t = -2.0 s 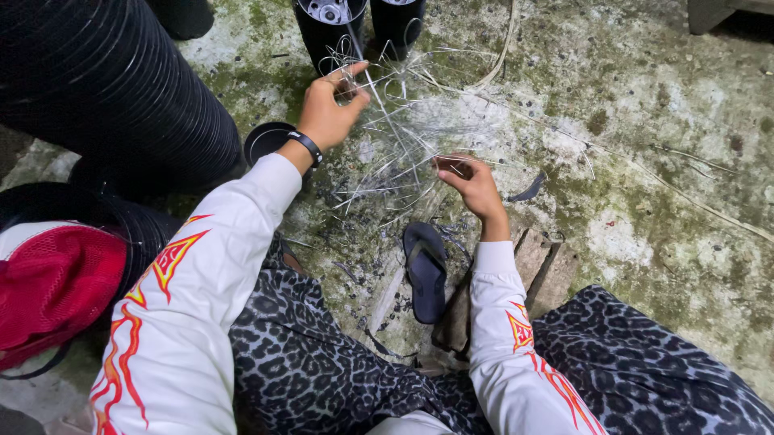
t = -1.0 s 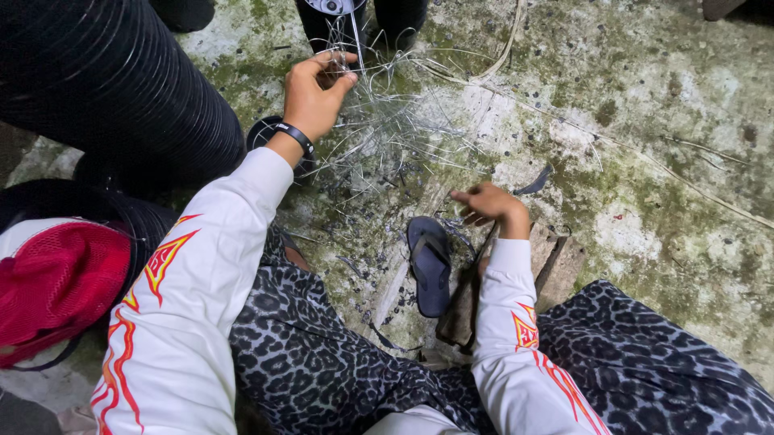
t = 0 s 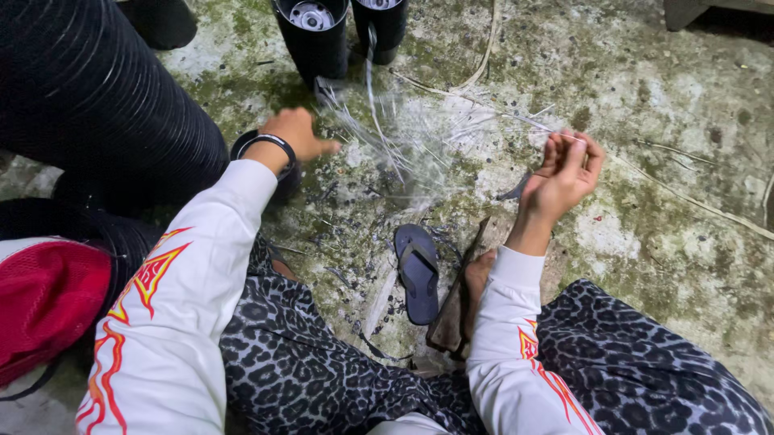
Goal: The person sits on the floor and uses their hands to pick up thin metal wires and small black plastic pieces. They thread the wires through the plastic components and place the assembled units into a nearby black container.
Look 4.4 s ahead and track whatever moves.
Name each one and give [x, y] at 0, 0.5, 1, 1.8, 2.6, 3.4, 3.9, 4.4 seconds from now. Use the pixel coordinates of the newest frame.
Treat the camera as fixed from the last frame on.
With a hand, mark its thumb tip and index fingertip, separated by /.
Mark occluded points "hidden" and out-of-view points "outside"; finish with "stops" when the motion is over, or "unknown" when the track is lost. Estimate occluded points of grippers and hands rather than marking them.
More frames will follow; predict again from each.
tangled clump of thin metal wires: [393, 145] [380, 189] stops
small bundle of straight metal wires: [514, 118] [507, 100] [422, 137] [406, 134] [421, 124] [444, 121] [389, 157] [419, 123]
left hand: [340, 149]/[306, 134] [403, 163]/[398, 137] [402, 154]/[401, 121] [398, 137]/[399, 133] [392, 127]/[391, 127] [395, 138]/[393, 135] [380, 111]/[380, 109] [409, 130]/[407, 124]
right hand: [582, 141]/[576, 138] [558, 78]/[552, 68] [430, 133]/[425, 132] [414, 144]/[411, 137] [435, 128]/[428, 117] [464, 123]/[462, 113] [396, 174]/[396, 164] [426, 127]/[435, 100]

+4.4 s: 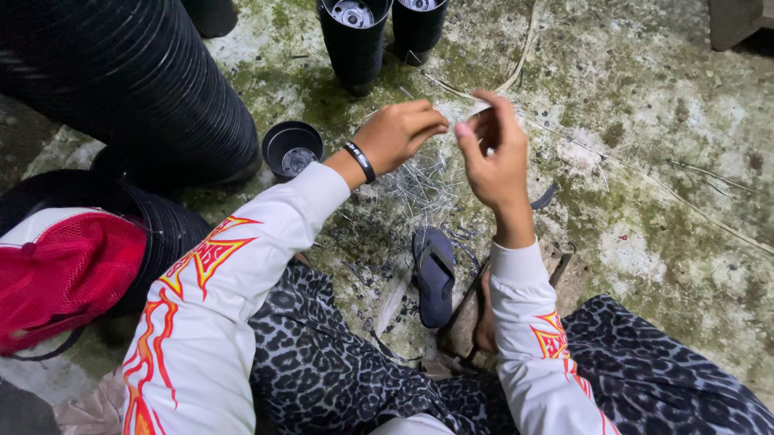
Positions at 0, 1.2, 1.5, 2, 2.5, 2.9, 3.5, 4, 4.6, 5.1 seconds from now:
small bundle of straight metal wires: [453, 124] [438, 151] [436, 164] [418, 156] [420, 151] [415, 164] [429, 170] [426, 172] [450, 150] [445, 151]
left hand: [442, 130]/[440, 125] [408, 152]/[409, 147] [398, 126]/[396, 122] [422, 135]/[435, 124] [386, 142]/[392, 136] [390, 158]/[397, 163] [384, 144]/[386, 142] [393, 143]/[392, 139] [390, 121]/[387, 120] [392, 154]/[394, 149]
right hand: [461, 129]/[472, 102] [464, 139]/[458, 152] [458, 151]/[453, 165] [423, 159]/[426, 168] [438, 145]/[431, 151] [432, 157]/[425, 163] [456, 166]/[454, 176] [451, 164]/[446, 172] [480, 137]/[469, 149] [475, 137]/[465, 150]

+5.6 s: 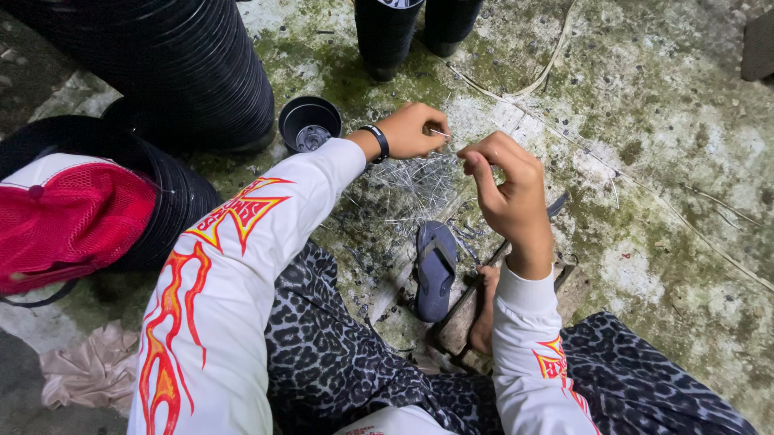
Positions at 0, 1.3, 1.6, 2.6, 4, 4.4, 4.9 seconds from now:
small bundle of straight metal wires: [457, 152] [470, 133] [474, 134] [503, 122] [504, 133] [503, 134] [501, 142]
left hand: [446, 139]/[446, 138] [439, 124]/[434, 121] [441, 124]/[426, 110] [400, 103]/[401, 99] [402, 121]/[419, 110] [402, 121]/[415, 110] [397, 117]/[407, 110]
right hand: [470, 153]/[463, 155] [497, 135]/[485, 135] [503, 132]/[489, 134] [552, 123]/[534, 123] [548, 131]/[529, 136] [544, 132]/[529, 136] [537, 138]/[523, 144]

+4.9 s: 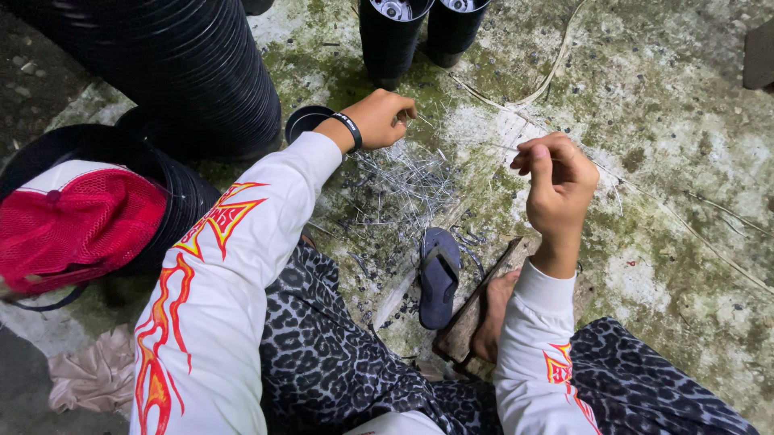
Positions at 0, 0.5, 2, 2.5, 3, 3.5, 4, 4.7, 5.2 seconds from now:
small bundle of straight metal wires: [502, 147] [506, 154] [515, 139] [518, 141] [520, 139] [522, 139] [538, 144] [553, 144] [548, 143]
left hand: [401, 124]/[411, 118] [396, 121]/[407, 120] [407, 134]/[402, 128] [409, 133]/[394, 134] [414, 145]/[408, 138] [413, 150]/[419, 143] [406, 141]/[412, 127] [412, 112]/[416, 107] [424, 117]/[432, 108]
right hand: [537, 143]/[524, 149] [544, 153]/[532, 160] [550, 133]/[536, 139] [552, 134]/[540, 138] [557, 129]/[543, 135] [560, 131]/[545, 137] [588, 139]/[566, 144] [592, 139]/[573, 145] [533, 136]/[526, 136]

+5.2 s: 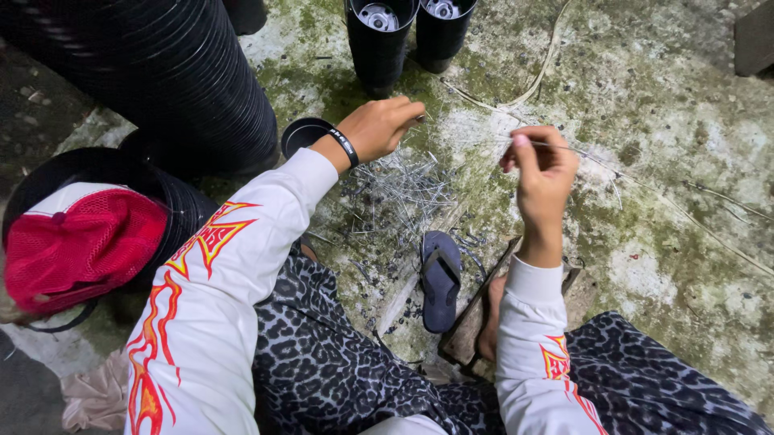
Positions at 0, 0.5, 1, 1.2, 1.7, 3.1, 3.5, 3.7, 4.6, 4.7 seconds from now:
small bundle of straight metal wires: [532, 141] [454, 153] [454, 167] [459, 171] [475, 171] [499, 187] [458, 171] [439, 145] [379, 104] [374, 103]
left hand: [411, 124]/[418, 115] [431, 142]/[428, 134] [419, 123]/[428, 114] [418, 133]/[443, 123] [431, 137]/[436, 132] [468, 138]/[472, 148] [456, 135]/[464, 130] [434, 112]/[441, 108] [328, 36]/[345, 40] [320, 33]/[337, 37]
right hand: [517, 136]/[510, 136] [440, 156]/[437, 142] [442, 154]/[436, 144] [452, 149]/[448, 134] [458, 148]/[448, 150] [493, 147]/[485, 139] [443, 163]/[482, 120] [440, 159]/[456, 120] [425, 176]/[429, 197] [430, 176]/[433, 197]

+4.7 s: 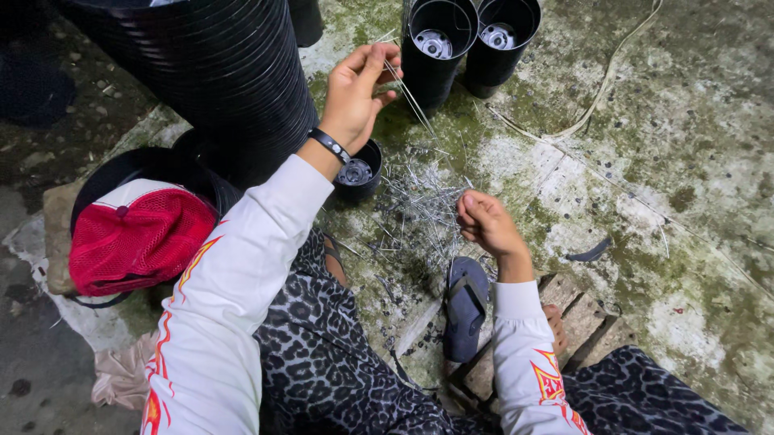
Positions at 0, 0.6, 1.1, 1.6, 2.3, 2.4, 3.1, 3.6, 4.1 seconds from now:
small bundle of straight metal wires: [423, 121] [443, 151] [427, 187] [386, 154] [367, 207] [359, 206] [266, 270] [318, 281] [298, 290]
left hand: [381, 52]/[396, 56] [369, 98]/[367, 116] [347, 162]/[333, 182] [281, 73]/[285, 99] [281, 180]/[263, 204] [274, 179]/[257, 202] [41, 201]/[59, 239] [190, 293]/[200, 322] [166, 305]/[179, 336]
right hand: [469, 197]/[469, 218] [540, 183]/[532, 189] [532, 190]/[535, 216] [474, 212]/[499, 231] [442, 224]/[444, 239] [447, 218]/[446, 230] [479, 277]/[473, 303] [421, 249]/[443, 259] [397, 262]/[416, 267]

